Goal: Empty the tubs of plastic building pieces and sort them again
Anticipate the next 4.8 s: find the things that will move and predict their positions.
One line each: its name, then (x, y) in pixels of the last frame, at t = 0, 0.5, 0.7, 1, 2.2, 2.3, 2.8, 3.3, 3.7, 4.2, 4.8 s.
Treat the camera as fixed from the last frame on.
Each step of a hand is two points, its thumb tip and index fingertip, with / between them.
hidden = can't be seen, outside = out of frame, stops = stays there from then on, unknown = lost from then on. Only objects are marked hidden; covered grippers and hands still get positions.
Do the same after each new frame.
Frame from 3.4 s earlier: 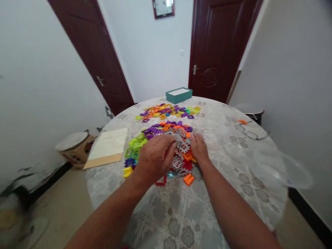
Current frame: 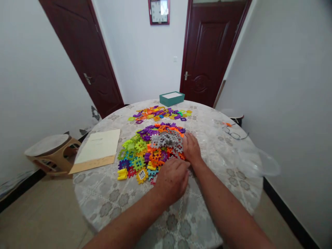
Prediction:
clear plastic tub: hidden hidden (253, 163) (250, 159) (229, 123) (224, 118) (205, 115) (202, 112) (201, 113) (217, 117) (215, 116)
left hand: (188, 173)/(191, 169) (188, 185)/(194, 181) (198, 182)/(205, 170) (215, 172)/(216, 156) (208, 179)/(216, 170) (210, 186)/(220, 177) (219, 196)/(224, 185) (219, 197)/(221, 188) (216, 198)/(223, 187) (214, 196)/(216, 193) (208, 190)/(220, 178)
right hand: (183, 139)/(184, 134) (243, 147)/(238, 139) (283, 173)/(282, 160) (260, 171)/(262, 163) (234, 128)/(231, 126) (229, 122)/(226, 121) (203, 113)/(206, 116) (198, 112)/(200, 114) (192, 117)/(194, 121) (217, 122)/(217, 122) (205, 122)/(205, 125)

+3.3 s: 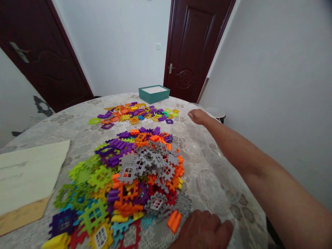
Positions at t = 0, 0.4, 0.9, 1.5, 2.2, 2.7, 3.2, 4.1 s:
clear plastic tub: (193, 114) (194, 117) (209, 122) stops
clear plastic tub: hidden hidden hidden hidden hidden (237, 168) (237, 168) (225, 176)
left hand: (224, 241)/(226, 228) (221, 245)/(228, 227) (218, 244)/(221, 237) (209, 233)/(223, 211) (210, 230)/(218, 210) (208, 224)/(217, 209) (208, 218)/(217, 203) (213, 226)/(220, 211)
right hand: (188, 115)/(190, 117) (183, 122)/(184, 127) (210, 128)/(209, 127) (197, 128)/(197, 131) (192, 123)/(192, 126) (273, 161)/(267, 150) (264, 178)/(260, 166) (216, 189)/(212, 184)

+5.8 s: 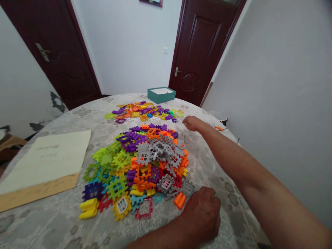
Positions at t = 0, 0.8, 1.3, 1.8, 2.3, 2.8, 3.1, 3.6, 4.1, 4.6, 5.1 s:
pile of colorful plastic building pieces: (138, 167) (138, 167) (147, 168) (146, 167) (138, 174) (132, 174) (132, 170) (139, 161) (145, 164) (149, 168) (148, 166)
left hand: (217, 216)/(219, 208) (217, 216)/(218, 211) outside outside (118, 201)/(98, 181) (139, 214)/(126, 183) (147, 210)/(139, 180) (145, 204)/(141, 182) (131, 190)/(139, 171) (154, 210)/(154, 183) (148, 210)/(142, 181)

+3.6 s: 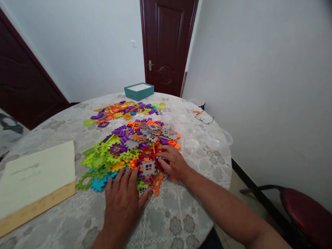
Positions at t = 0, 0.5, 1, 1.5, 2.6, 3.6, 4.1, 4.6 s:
pile of colorful plastic building pieces: (132, 152) (137, 153) (140, 154) (140, 153) (139, 153) (141, 156) (137, 156) (137, 156)
left hand: (146, 185)/(138, 169) (131, 178)/(134, 161) (154, 186)/(150, 166) (150, 189)/(139, 169) (135, 158)/(135, 150) (127, 162)/(128, 156) (138, 153)/(140, 149) (143, 164)/(143, 157)
right hand: (160, 160)/(156, 155) (152, 181)/(146, 164) (170, 151)/(163, 145) (176, 173)/(176, 157) (167, 155)/(158, 147) (169, 152)/(159, 151) (165, 150)/(162, 145) (168, 145)/(166, 141)

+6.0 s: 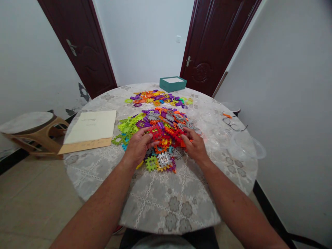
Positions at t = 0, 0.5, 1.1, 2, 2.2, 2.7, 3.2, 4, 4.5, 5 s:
stack of red building pieces: (155, 131) (165, 142) (148, 130) (161, 140) (159, 137) (155, 135) (159, 137) (166, 136) (178, 137) (254, 140)
left hand: (154, 134)/(153, 129) (165, 143)/(166, 136) (148, 133)/(144, 125) (163, 139)/(160, 131) (159, 137)/(155, 129) (156, 135)/(152, 128) (159, 137)/(156, 128) (168, 141)/(162, 127) (166, 141)/(164, 132) (149, 130)/(148, 125)
right hand: (182, 136)/(182, 129) (172, 143)/(170, 137) (168, 141)/(167, 138) (170, 147)/(165, 147) (175, 142)/(170, 138) (179, 138)/(179, 134) (184, 134)/(182, 131) (171, 139)/(173, 131) (181, 139)/(183, 136) (258, 141)/(258, 135)

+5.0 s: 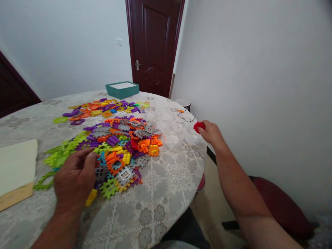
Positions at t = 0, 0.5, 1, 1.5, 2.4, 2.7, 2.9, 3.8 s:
stack of red building pieces: (199, 127) (195, 133) (190, 140) stops
dark magenta building piece: hidden hidden hidden (135, 149) (135, 148) (136, 145) (135, 141) (124, 147)
left hand: (94, 153)/(93, 147) (85, 154)/(87, 149) (96, 156)/(99, 151) (104, 157)/(108, 154) (91, 156)/(95, 151) (101, 157)/(103, 152) (104, 157)/(106, 153) (108, 155)/(113, 149)
right hand: (201, 128)/(200, 123) (191, 131)/(189, 128) (149, 148)/(144, 141) (150, 144)/(146, 143) (134, 152)/(130, 144) (139, 144)/(138, 141) (141, 140)/(140, 137) (131, 149)/(127, 148)

